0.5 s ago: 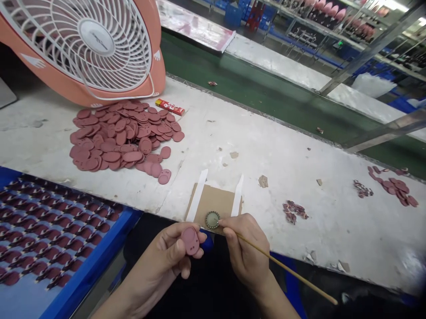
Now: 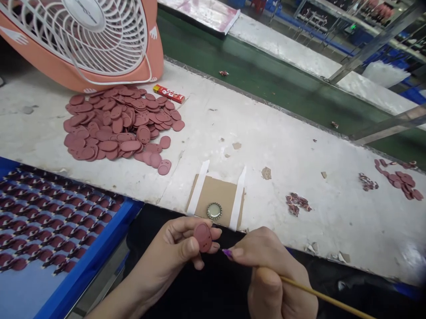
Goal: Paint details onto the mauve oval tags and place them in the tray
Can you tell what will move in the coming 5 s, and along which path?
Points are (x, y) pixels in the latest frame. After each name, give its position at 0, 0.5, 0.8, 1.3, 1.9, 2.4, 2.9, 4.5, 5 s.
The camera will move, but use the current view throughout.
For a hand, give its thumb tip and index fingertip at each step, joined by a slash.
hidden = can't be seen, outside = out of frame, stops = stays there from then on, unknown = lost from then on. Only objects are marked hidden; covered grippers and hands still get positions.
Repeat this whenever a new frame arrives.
wooden applicator stick with purple tip: (303, 287) (284, 291) (309, 276) (314, 259) (287, 279) (307, 265) (312, 261) hidden (222, 67)
mauve oval tag: (202, 237) (203, 240) (197, 234) (192, 228) (195, 233) (194, 230) (195, 232) hidden hidden
small maroon and white ornament: hidden hidden hidden hidden hidden (163, 48) (163, 48) (163, 48) outside
left hand: (203, 238)/(209, 225) (203, 241)/(209, 227) (197, 234)/(203, 222) (193, 228)/(200, 217) (197, 233)/(203, 222) stops
right hand: (266, 275)/(236, 259) (245, 274)/(219, 263) (253, 248)/(231, 240) (249, 236)/(229, 232) (234, 255)/(214, 249) (244, 240)/(224, 236) (248, 239)/(229, 233) (228, 66)/(232, 62) (216, 54)/(220, 53)

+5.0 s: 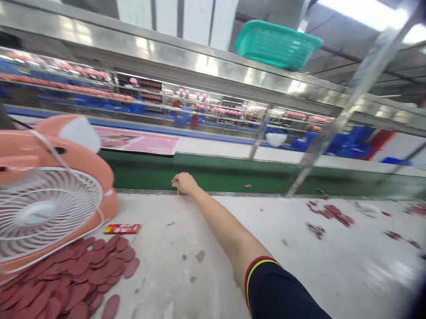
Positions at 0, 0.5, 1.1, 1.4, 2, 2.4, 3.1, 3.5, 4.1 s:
wooden applicator stick with purple tip: (178, 189) outside hidden hidden hidden hidden hidden hidden hidden
small maroon and white ornament: (174, 182) outside outside outside outside outside outside outside outside
right hand: (171, 185)/(174, 181) outside outside unknown

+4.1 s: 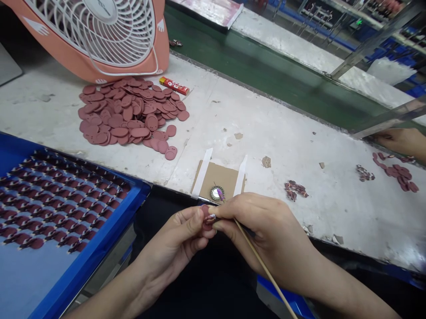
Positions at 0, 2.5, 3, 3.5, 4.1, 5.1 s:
wooden applicator stick with purple tip: (258, 258) hidden hidden (243, 215) (245, 225) (290, 225)
mauve oval tag: (206, 218) (25, 261) (30, 260) (37, 254) (46, 247) (46, 247)
mauve oval tag: (171, 153) (171, 153) (171, 153) (171, 153) hidden (173, 196)
small maroon and white ornament: (210, 217) (44, 254) (47, 254) hidden hidden hidden
left hand: (213, 218)/(212, 218) (38, 257)/(32, 255) (43, 256)/(38, 254) (21, 225)/(20, 217) (161, 199)/(180, 196) (172, 185)/(177, 180)

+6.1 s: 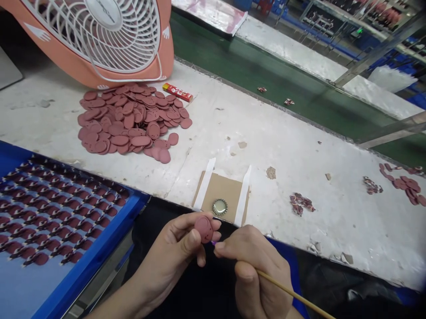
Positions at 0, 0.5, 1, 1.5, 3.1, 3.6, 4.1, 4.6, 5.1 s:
wooden applicator stick with purple tip: (280, 284) (298, 261) (310, 274) (295, 272) outside (402, 128) (377, 127) (304, 272) (288, 275)
mauve oval tag: (203, 229) (196, 222) (202, 228) (202, 228) hidden hidden (208, 201) (208, 234) (211, 234)
small maroon and white ornament: (262, 90) (262, 90) (262, 90) (262, 90) (262, 90) (338, 102) (321, 96) (226, 226) (220, 231)
left hand: (204, 228)/(213, 217) (195, 217)/(201, 209) (202, 225)/(209, 213) (203, 224)/(208, 213) unknown
right hand: (243, 270)/(219, 253) (236, 222)/(225, 217) (256, 254)/(229, 244) (243, 251)/(219, 247) (377, 107)/(339, 111) (325, 99)/(329, 97) (305, 103)/(303, 104) (231, 232)/(227, 226) (227, 237)/(218, 228)

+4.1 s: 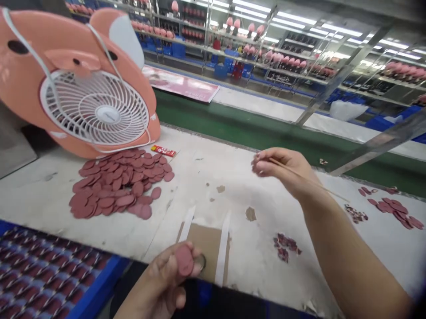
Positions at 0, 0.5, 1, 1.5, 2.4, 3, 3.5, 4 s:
wooden applicator stick with purple tip: (306, 179) outside outside outside outside outside outside outside
mauve oval tag: (184, 261) (167, 315) (172, 314) (172, 312) (170, 308) (171, 304) (168, 304) (165, 308)
small maroon and white ornament: (256, 163) (191, 295) (186, 303) (186, 303) (182, 296) (181, 293) (180, 294) (176, 301)
left hand: (180, 253)/(191, 247) (166, 303)/(187, 295) (172, 303)/(189, 301) (176, 295)/(190, 303) (175, 296)/(177, 302) (173, 293)/(177, 297) stops
right hand: (253, 163)/(255, 160) (187, 305)/(183, 298) (185, 311)/(175, 301) (189, 311)/(176, 310) (184, 305)/(172, 307) (183, 302)/(172, 301) (180, 303)/(171, 305) (177, 309)/(164, 312)

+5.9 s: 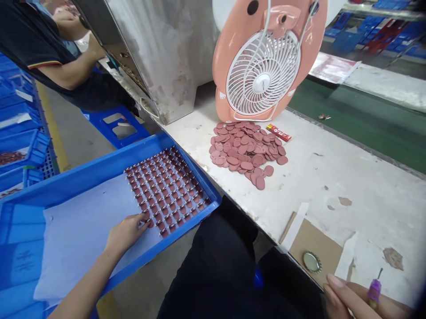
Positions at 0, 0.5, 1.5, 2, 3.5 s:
mauve oval tag: (149, 222) (159, 224) (203, 231) stops
mauve oval tag: hidden hidden (317, 266) (331, 279) (304, 260)
left hand: (148, 221)/(149, 220) (175, 204)/(175, 195) (306, 255)/(305, 243) (320, 275)/(334, 285) (308, 256)/(304, 248)

